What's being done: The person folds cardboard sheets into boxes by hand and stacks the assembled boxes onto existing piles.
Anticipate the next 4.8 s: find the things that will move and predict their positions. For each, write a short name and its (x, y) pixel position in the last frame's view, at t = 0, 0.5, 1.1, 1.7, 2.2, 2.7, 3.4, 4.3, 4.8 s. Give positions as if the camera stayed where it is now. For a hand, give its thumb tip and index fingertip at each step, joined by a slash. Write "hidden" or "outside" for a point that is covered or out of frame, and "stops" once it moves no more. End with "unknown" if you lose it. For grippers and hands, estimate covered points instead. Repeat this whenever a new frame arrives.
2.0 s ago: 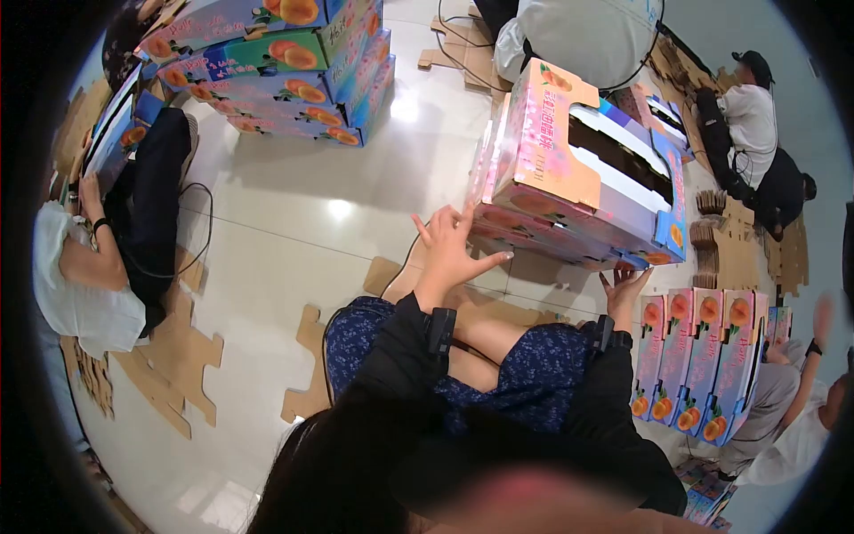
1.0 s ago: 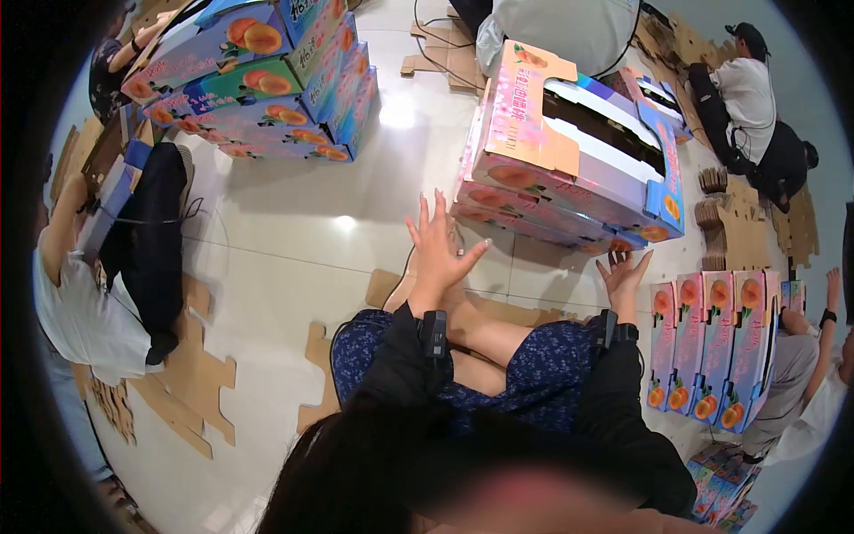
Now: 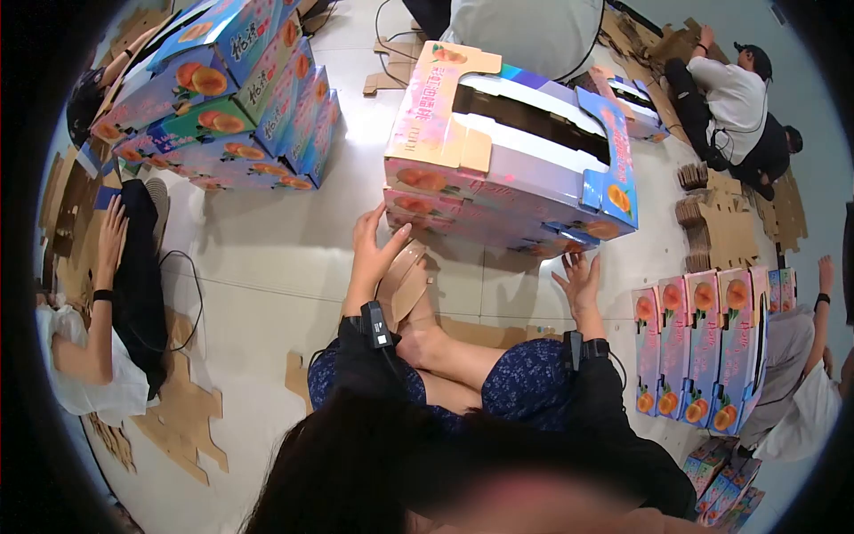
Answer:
pink and blue peach box: (514, 138) (508, 141) (468, 141) (477, 145) (476, 139) (467, 143) (489, 150) (529, 262) (706, 312)
stack of two peach boxes: (480, 227) (475, 230) (443, 231) (453, 239) (456, 233) (463, 230) (455, 171) stops
left hand: (406, 232)/(380, 203) (400, 230)/(381, 206) (345, 224)/(340, 209) (357, 230)/(342, 220) (378, 226)/(346, 212) (359, 221)/(339, 207) (351, 217)/(335, 204) (373, 249)/(381, 228) (530, 353)/(526, 338)
right hand: (595, 254)/(576, 243) (588, 254)/(573, 243) (562, 261)/(552, 247) (551, 263)/(556, 244) (547, 266)/(556, 242) (641, 211)/(640, 191) (601, 173)/(609, 176) (612, 349)/(598, 332) (685, 403)/(702, 382)

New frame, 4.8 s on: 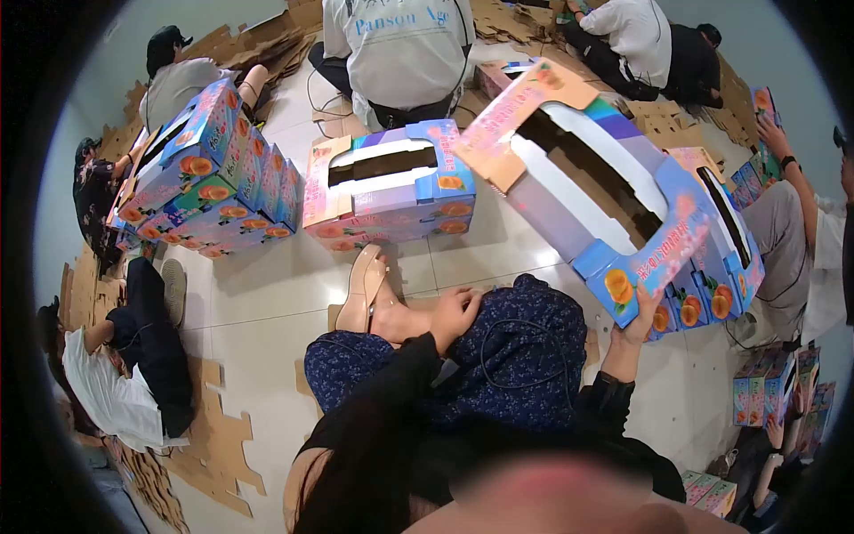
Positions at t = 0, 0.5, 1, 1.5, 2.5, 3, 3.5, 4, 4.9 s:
pink and blue peach box: (587, 187) (602, 153) (555, 62) (546, 60) (567, 105) (565, 158) (476, 190) (388, 148) (380, 147)
pink and blue peach box: (504, 77) (504, 77) (504, 77) (504, 77) (529, 172) (513, 231) (527, 213) stops
left hand: (477, 298)/(472, 289) (461, 316)/(457, 306) (461, 325)/(459, 301) (465, 319)/(460, 292) (461, 318)/(453, 305) (460, 316)/(450, 308) (366, 365)/(362, 349) (333, 389)/(313, 371) (331, 382)/(315, 368)
right hand: (637, 287)/(656, 267) (623, 204)/(662, 205) (558, 69)/(602, 91) (552, 71)/(593, 75) (620, 91)/(634, 78) (641, 183)/(656, 131) (582, 271)/(631, 104) (471, 137)/(479, 139) (421, 160)/(430, 129)

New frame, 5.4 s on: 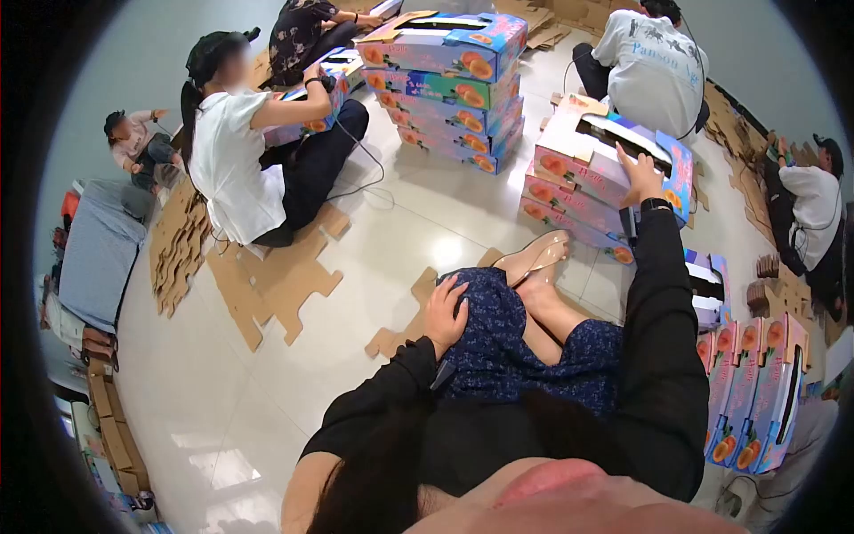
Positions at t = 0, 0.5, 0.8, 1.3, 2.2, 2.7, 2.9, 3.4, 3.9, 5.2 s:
pink and blue peach box: (614, 160) (605, 159) (612, 156) (607, 154) (606, 162) (599, 180) stops
pink and blue peach box: (705, 288) (705, 288) (705, 288) (705, 288) (705, 288) (705, 288) (699, 276) (697, 277) (713, 244) (619, 160)
right hand: (625, 208)/(618, 144) (621, 210)/(611, 154) (622, 208)/(616, 152) (622, 205)/(612, 153) (638, 245)/(653, 212) (639, 297)/(664, 274) (644, 292)/(671, 273) (669, 269)/(678, 264) (731, 254)/(732, 245) (709, 224)/(703, 239)

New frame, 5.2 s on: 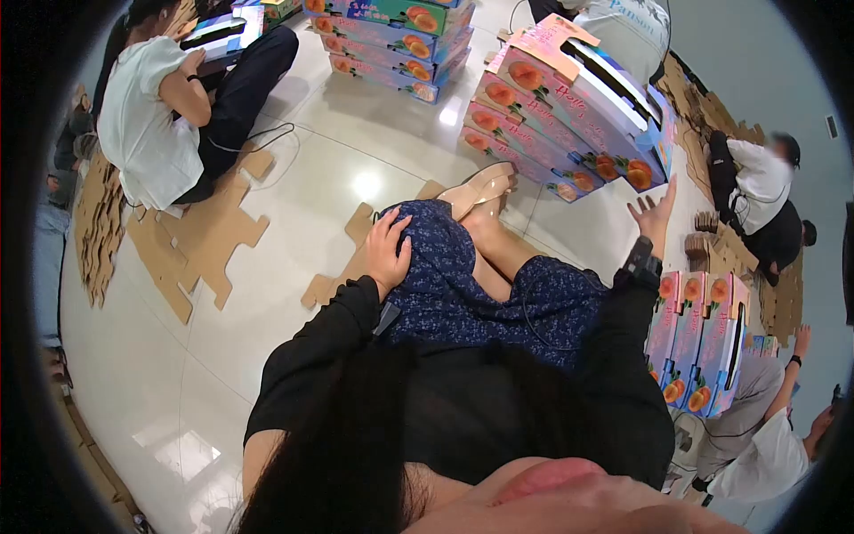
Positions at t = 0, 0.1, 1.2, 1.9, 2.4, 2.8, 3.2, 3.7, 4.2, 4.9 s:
pink and blue peach box: (587, 101) (589, 100) (583, 100) (588, 101) (576, 84) stops
right hand: (670, 177)/(659, 189) (662, 159)/(679, 169) (633, 137)/(634, 122) (665, 170)/(634, 173) (661, 138)/(630, 143) (561, 251)/(573, 235) (520, 244)/(523, 243) (513, 265)/(520, 258) (511, 275)/(518, 258) (505, 255)/(505, 250)

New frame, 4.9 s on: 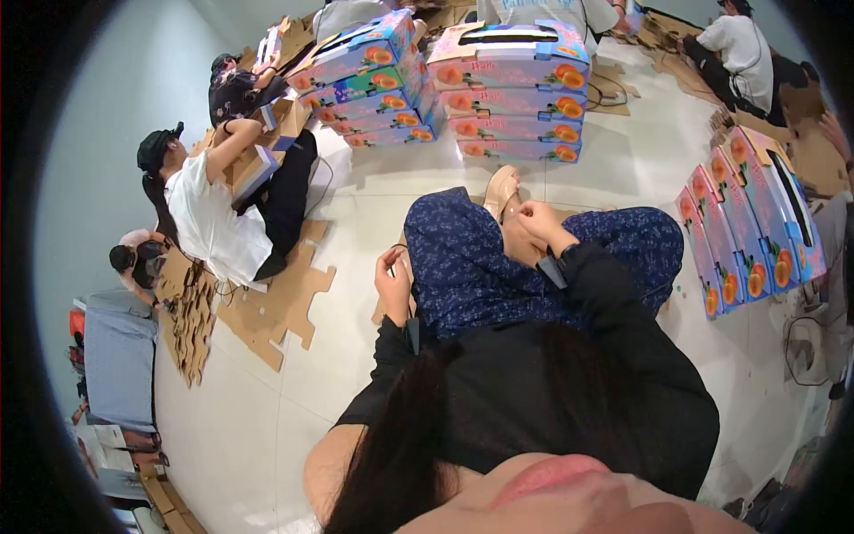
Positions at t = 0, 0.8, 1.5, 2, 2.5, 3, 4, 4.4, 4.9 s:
blue peach box with orange end: hidden (657, 101) (657, 101) (650, 96) (650, 98) (654, 116) (633, 157) (626, 148) (620, 66)
left hand: (398, 259)/(396, 250) (436, 225)/(439, 216) (471, 213)/(471, 207) (465, 224)/(465, 218) (464, 227)/(463, 221) (471, 218)/(469, 212) (468, 219)/(464, 216) stops
right hand: (516, 215)/(518, 214) (516, 242)/(509, 237) (635, 169)/(642, 167) (659, 124)/(667, 114) (649, 134)/(662, 118) (651, 168)/(662, 148) (614, 204)/(623, 180) (616, 185)/(626, 161) (646, 143)/(640, 93)

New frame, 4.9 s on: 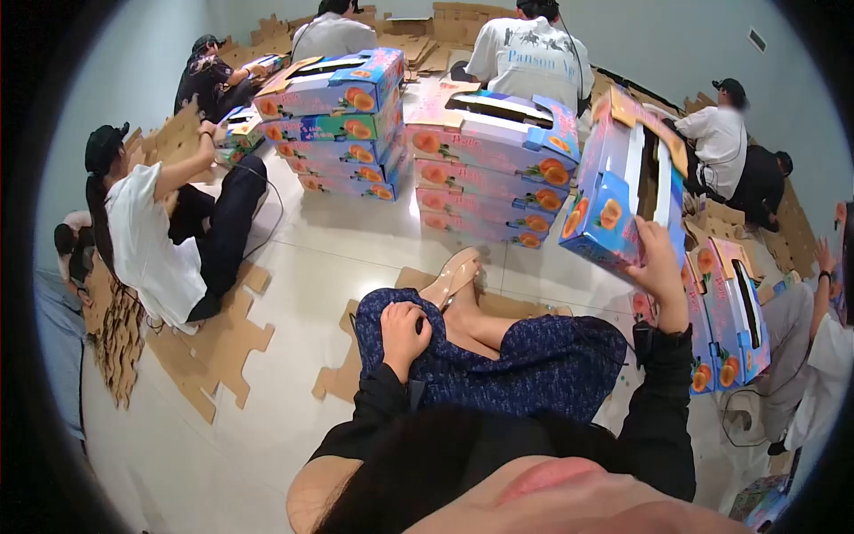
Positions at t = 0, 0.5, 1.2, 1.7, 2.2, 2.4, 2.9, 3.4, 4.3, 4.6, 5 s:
blue peach box with orange end: (627, 187) (555, 112) (543, 121) (542, 115) (511, 109) (480, 113) (493, 110) (491, 112) (514, 75) (508, 99) (509, 100)
right hand: (629, 266)/(638, 218) (608, 184)/(594, 133) (596, 160)/(574, 162) (607, 159)/(589, 153) (603, 109)/(611, 102) (502, 140)/(509, 103) (475, 122)/(484, 95) (473, 127)/(481, 97) (512, 105)/(505, 58) (493, 126)/(494, 83) (507, 113)/(480, 77)

